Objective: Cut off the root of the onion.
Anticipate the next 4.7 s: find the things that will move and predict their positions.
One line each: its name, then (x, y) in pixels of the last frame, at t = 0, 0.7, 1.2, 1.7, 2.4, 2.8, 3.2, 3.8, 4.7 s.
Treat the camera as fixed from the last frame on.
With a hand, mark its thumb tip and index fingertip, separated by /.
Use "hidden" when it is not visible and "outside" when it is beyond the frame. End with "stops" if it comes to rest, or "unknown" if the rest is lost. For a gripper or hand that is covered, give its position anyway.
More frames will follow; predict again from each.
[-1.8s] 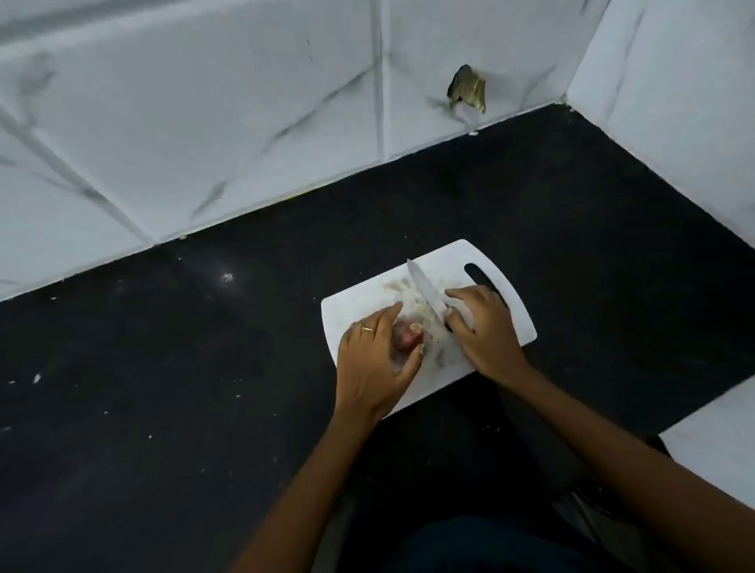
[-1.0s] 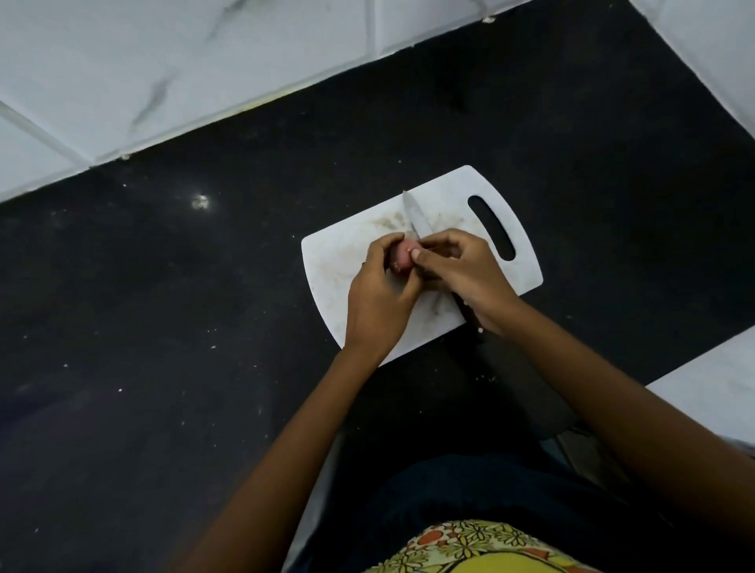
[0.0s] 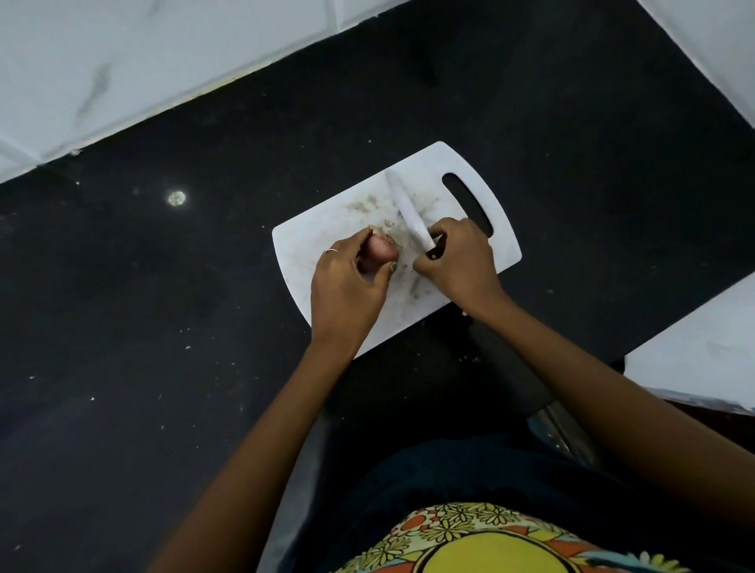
black-handled knife: (429, 247) (425, 249) (422, 254) (415, 249) (412, 243) (412, 242) (411, 245) (432, 247) (430, 255)
left hand: (392, 263)/(374, 230) (394, 260)/(377, 233) (396, 263)/(386, 238) (395, 259)/(387, 234) (394, 256)/(387, 225) (392, 256)/(381, 223) (394, 260)/(390, 227) (395, 264)/(371, 232) (404, 262)/(378, 228)
right hand: (418, 257)/(426, 242) (411, 246)/(421, 263) (425, 255)/(421, 252) (429, 258)/(420, 253) (421, 253)/(415, 248) (424, 256)/(416, 247) (419, 256)/(409, 245) (427, 249)/(432, 266) (403, 236)/(401, 245)

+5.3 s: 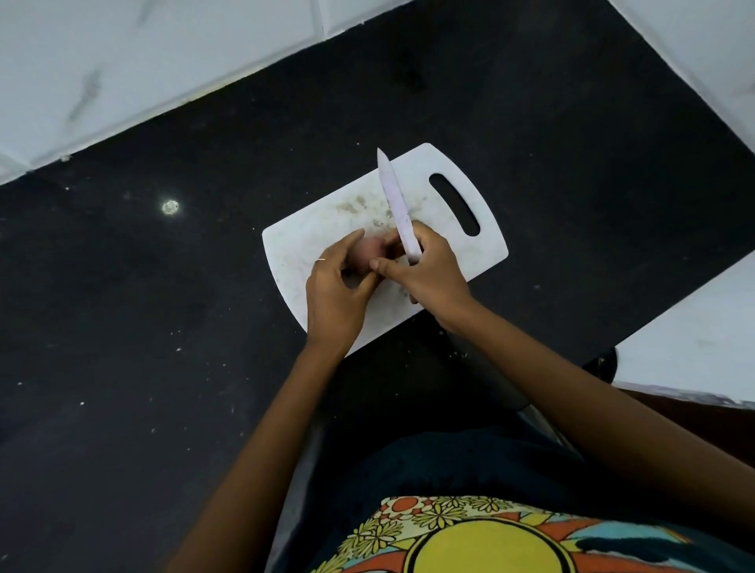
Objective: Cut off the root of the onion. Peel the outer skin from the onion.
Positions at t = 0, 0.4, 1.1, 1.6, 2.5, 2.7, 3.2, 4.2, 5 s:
small red onion: (367, 254) (366, 250) (367, 246) (368, 246) (368, 250) (361, 261) (358, 269) stops
black-handled knife: (414, 255) (407, 259) (400, 249) (400, 252) (398, 261) (400, 260) (431, 238) (445, 244) (445, 244)
left hand: (378, 266)/(360, 230) (380, 262)/(353, 228) (379, 256)/(363, 227) (379, 251)/(363, 227) (385, 257)/(358, 231) (374, 271)/(346, 250) (377, 278)/(345, 250) stops
right hand: (371, 257)/(383, 243) (400, 257)/(400, 270) (410, 259)/(399, 244) (411, 261)/(401, 247) (408, 271)/(404, 265) (407, 270)/(405, 265) (426, 238)/(423, 245) (374, 237)/(388, 207) (404, 237)/(400, 237)

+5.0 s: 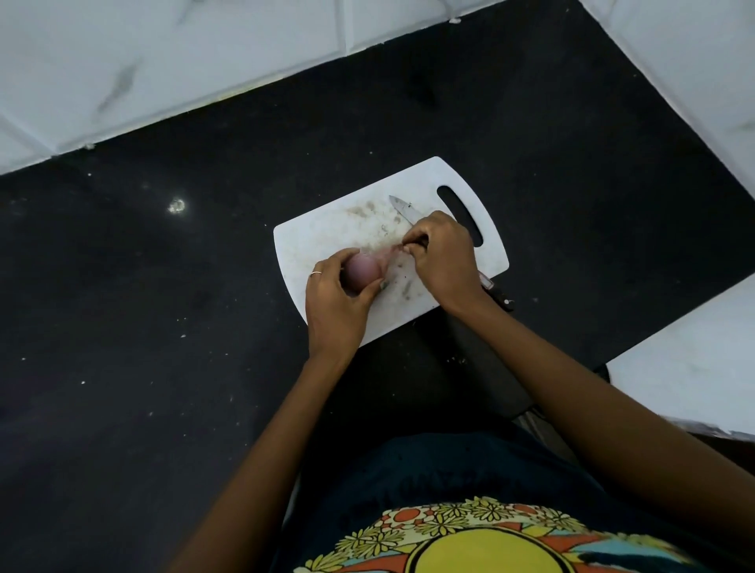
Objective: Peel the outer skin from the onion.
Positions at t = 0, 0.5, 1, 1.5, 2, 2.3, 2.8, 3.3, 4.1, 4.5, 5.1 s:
small red onion: (362, 271) (355, 271) (360, 265) (376, 258) (375, 261) (379, 260) (375, 255) (382, 260) (363, 264) (362, 261) (377, 264)
left hand: (384, 280)/(356, 249) (380, 278)/(352, 250) (381, 282)/(358, 239) (390, 269)/(369, 234) (395, 275)/(372, 233) (401, 278)/(377, 233) (392, 277)/(379, 235) (393, 287)/(386, 232) (393, 274)/(373, 242) (359, 257)/(382, 242) (399, 288)/(389, 237)
right hand: (411, 242)/(406, 242) (420, 264)/(423, 260) (396, 260)/(396, 247) (375, 267)/(385, 241) (384, 253)/(390, 242) (400, 249)/(396, 240) (414, 266)/(413, 259) (385, 244)/(386, 237) (378, 264)/(378, 243) (398, 254)/(398, 248) (415, 251)/(409, 253)

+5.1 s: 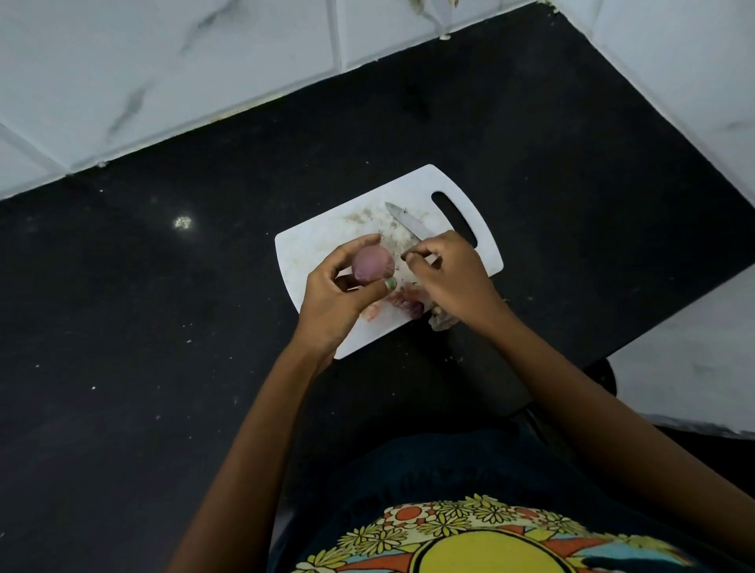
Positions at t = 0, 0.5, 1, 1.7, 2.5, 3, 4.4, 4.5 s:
left hand: (394, 288)/(383, 239) (396, 291)/(374, 233) (387, 278)/(379, 235) (388, 286)/(386, 235) (384, 288)/(386, 244) (384, 281)/(386, 245) (384, 286)/(391, 252) (383, 285)/(388, 252)
right hand: (409, 252)/(404, 255) (391, 254)/(389, 250) (397, 256)/(394, 246) (409, 251)/(402, 252) (411, 249)/(413, 261) (392, 266)/(387, 247) (409, 260)/(398, 254) (404, 255)/(398, 256)

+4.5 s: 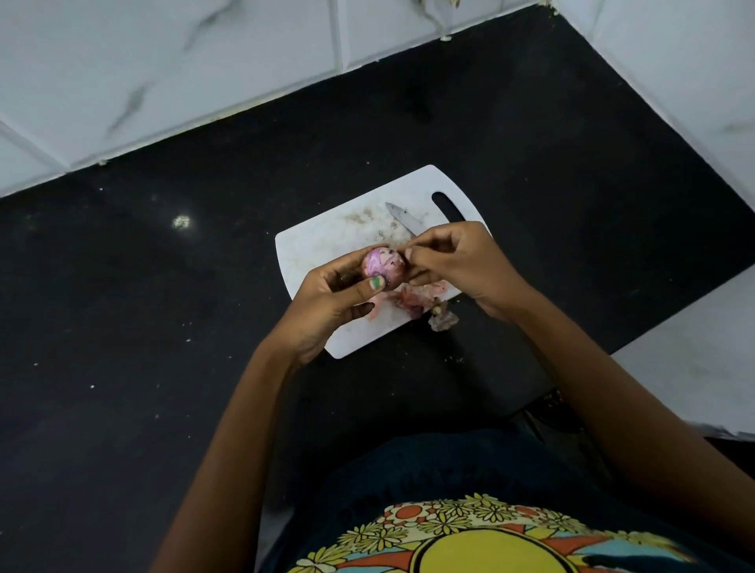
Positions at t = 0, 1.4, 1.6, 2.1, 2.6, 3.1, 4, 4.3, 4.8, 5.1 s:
small red onion: (383, 268) (381, 270) (383, 267) (376, 265) (366, 256) (373, 261) (385, 263) stops
left hand: (384, 284)/(390, 251) (389, 282)/(384, 254) (380, 278)/(383, 251) (378, 275)/(380, 249) (361, 260)/(371, 253) (369, 267)/(373, 256) (379, 266)/(385, 257) stops
right hand: (405, 254)/(399, 255) (390, 270)/(389, 253) (408, 262)/(399, 251) (391, 265)/(398, 252) (406, 279)/(403, 270) (400, 258)/(400, 254) (402, 272)/(400, 252) (399, 259)/(404, 261) (419, 267)/(424, 270) (426, 274)/(414, 263)

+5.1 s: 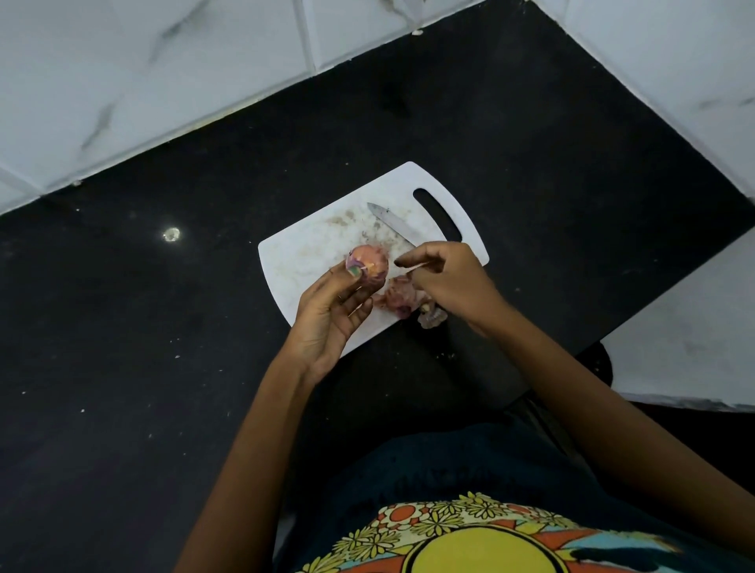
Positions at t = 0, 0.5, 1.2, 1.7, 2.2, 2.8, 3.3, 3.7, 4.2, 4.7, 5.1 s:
small red onion: (367, 265) (372, 266) (369, 260) (372, 268) (376, 271) stops
left hand: (359, 270)/(367, 259) (362, 271)/(372, 260) (361, 265)/(365, 265) (378, 278)/(375, 249) (381, 280)/(381, 249) (382, 290)/(384, 258) (377, 287)/(377, 258) (373, 298)/(383, 263) (372, 282)/(376, 257) stops
right hand: (410, 273)/(397, 263) (399, 262)/(391, 256) (411, 263)/(410, 274) (381, 266)/(383, 248) (396, 264)/(391, 254) (386, 282)/(387, 265) (386, 266)/(390, 264) (404, 262)/(410, 261) (385, 267)/(385, 257) (382, 279)/(383, 258) (399, 272)/(387, 261)

